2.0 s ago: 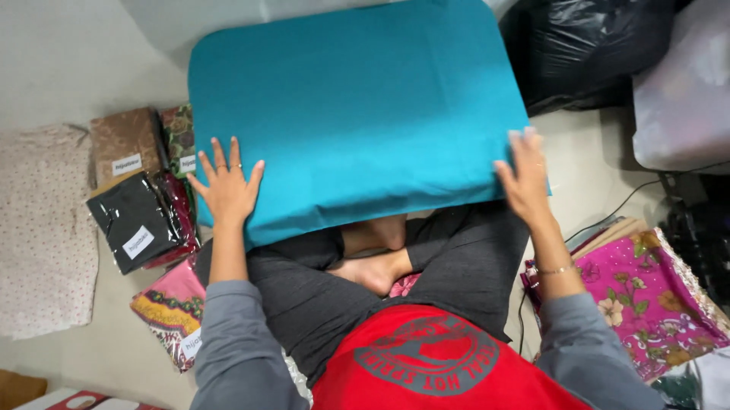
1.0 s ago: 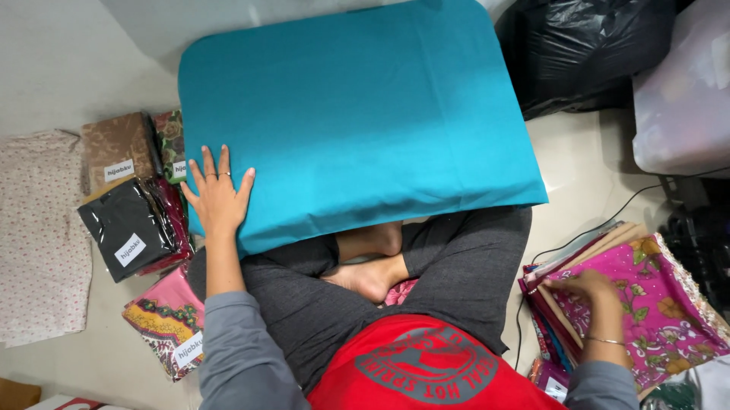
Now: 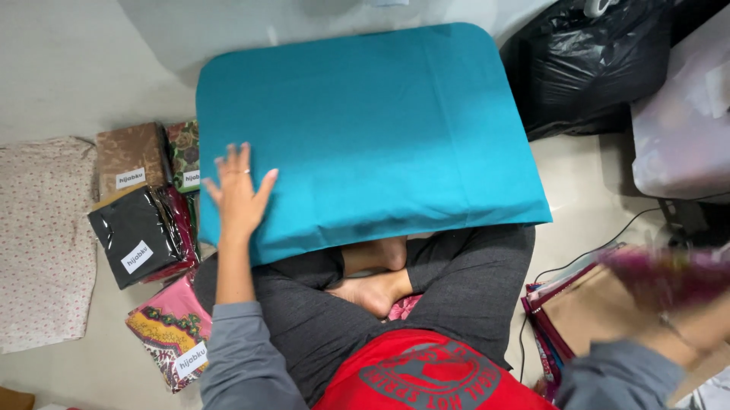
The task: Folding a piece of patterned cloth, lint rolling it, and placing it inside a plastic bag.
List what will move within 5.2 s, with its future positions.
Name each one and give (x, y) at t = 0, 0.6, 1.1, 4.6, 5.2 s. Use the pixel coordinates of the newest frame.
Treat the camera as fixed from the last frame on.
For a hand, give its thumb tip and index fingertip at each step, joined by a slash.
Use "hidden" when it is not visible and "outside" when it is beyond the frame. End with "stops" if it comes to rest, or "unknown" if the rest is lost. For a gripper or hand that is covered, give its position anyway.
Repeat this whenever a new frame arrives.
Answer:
pink floral cloth: (673, 277) (348, 138) (358, 140) (378, 157) (382, 165)
left hand: (277, 172)/(244, 144) (301, 155)/(301, 146) (298, 119)/(291, 119) (232, 282)/(244, 263) (250, 230)/(243, 203)
right hand: (688, 218)/(692, 213) (381, 174)/(385, 149) (412, 124)/(419, 114) unknown

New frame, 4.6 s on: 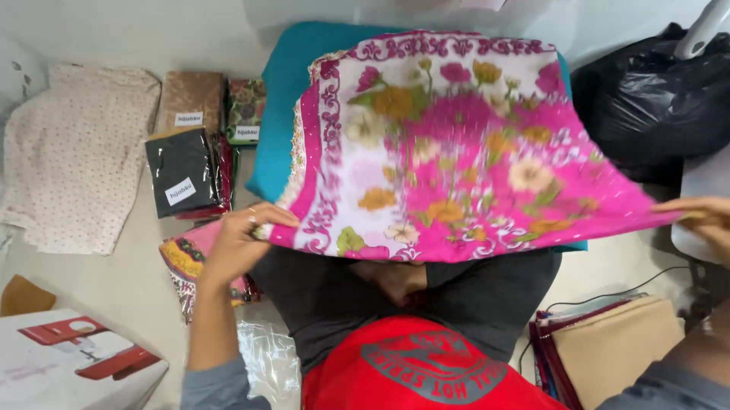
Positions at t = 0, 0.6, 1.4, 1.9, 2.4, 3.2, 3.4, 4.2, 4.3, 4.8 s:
pink floral cloth: (445, 150) (436, 161) (425, 139) (425, 131) stops
white lint roller with gray handle: (705, 26) (705, 26) (705, 26) (705, 26) (598, 50) (390, 96) (354, 62) (436, 52) (441, 87) (528, 50)
left hand: (275, 239)/(291, 223) (296, 196)/(293, 168) (314, 76)/(301, 67) (300, 53)/(286, 42) (317, 58)/(297, 32) (324, 80)/(318, 61) (318, 80)/(309, 60) (356, 107)/(340, 75) stops

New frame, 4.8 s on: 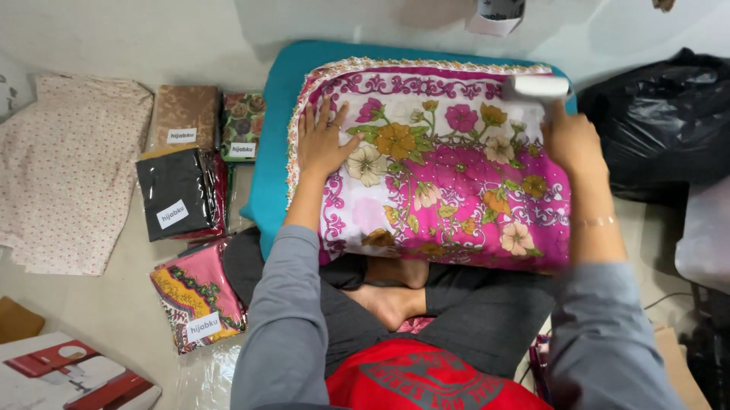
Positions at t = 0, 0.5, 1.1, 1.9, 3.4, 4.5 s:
white lint roller with gray handle: (542, 91) (509, 159) (336, 151) (348, 81) (546, 120) (358, 160)
left hand: (361, 135)/(345, 103) (307, 193)/(279, 178) (291, 190)/(276, 180) (302, 194)/(298, 179) (299, 192)/(296, 176) (290, 190)/(282, 169)
right hand: (546, 124)/(560, 107) (564, 176)/(545, 149) (383, 161)/(359, 139) (372, 108)/(369, 86) (547, 151)/(556, 134) (397, 185)/(381, 156)

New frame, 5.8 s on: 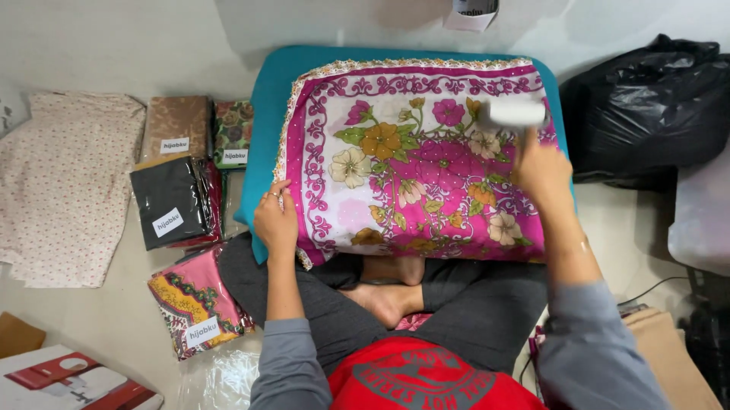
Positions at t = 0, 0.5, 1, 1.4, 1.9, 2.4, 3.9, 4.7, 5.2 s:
pink floral cloth: (422, 159) (422, 159) (422, 159) (422, 159) (421, 160) (425, 176) (421, 143) (418, 152) (415, 152)
white lint roller with gray handle: (518, 117) (533, 143) (626, 87) (720, 30) hidden hidden hidden hidden hidden
left hand: (286, 192)/(286, 181) (284, 191)/(284, 181) (288, 192)/(288, 180) (308, 213)/(267, 188) (313, 251)/(275, 243) (320, 292)/(309, 284) (288, 173)/(264, 167) (292, 217)/(268, 200) (333, 194)/(313, 165)
right hand: (517, 145)/(529, 126) (560, 163)/(568, 138) unknown

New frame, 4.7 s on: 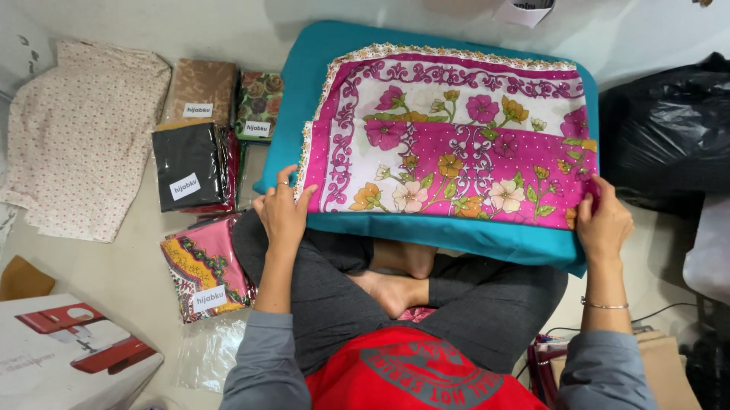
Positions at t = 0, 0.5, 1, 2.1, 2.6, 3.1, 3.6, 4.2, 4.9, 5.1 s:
white lint roller with gray handle: hidden hidden (711, 87) (417, 146) (458, 180) (512, 201) (568, 106) (483, 99) (364, 66) (369, 133)
left hand: (316, 187)/(293, 168) (358, 169)/(342, 138) (364, 172)/(347, 141) (353, 170)/(341, 142) (354, 171)/(342, 142) (354, 170)/(342, 141) (354, 170)/(342, 140) (354, 172)/(342, 142) (354, 173)/(342, 145) (348, 171)/(340, 148)

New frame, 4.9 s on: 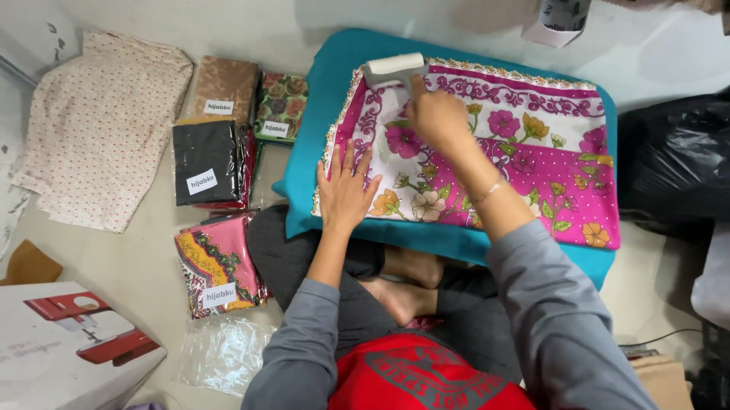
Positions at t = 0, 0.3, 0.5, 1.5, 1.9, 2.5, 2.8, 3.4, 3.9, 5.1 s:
white lint roller with gray handle: (398, 72) (406, 139) (430, 176) (717, 119) hidden hidden hidden hidden hidden hidden
left hand: (379, 177)/(369, 148) (373, 174)/(366, 150) (375, 174)/(369, 147) (376, 174)/(369, 144) (373, 170)/(365, 143) (374, 173)/(366, 145) (368, 169)/(356, 140) (330, 184)/(320, 175) (339, 173)/(319, 152) (348, 161)/(335, 154)
right hand: (413, 107)/(421, 77) (433, 184)/(436, 144) (448, 227)/(458, 187) (710, 190)/outside unknown

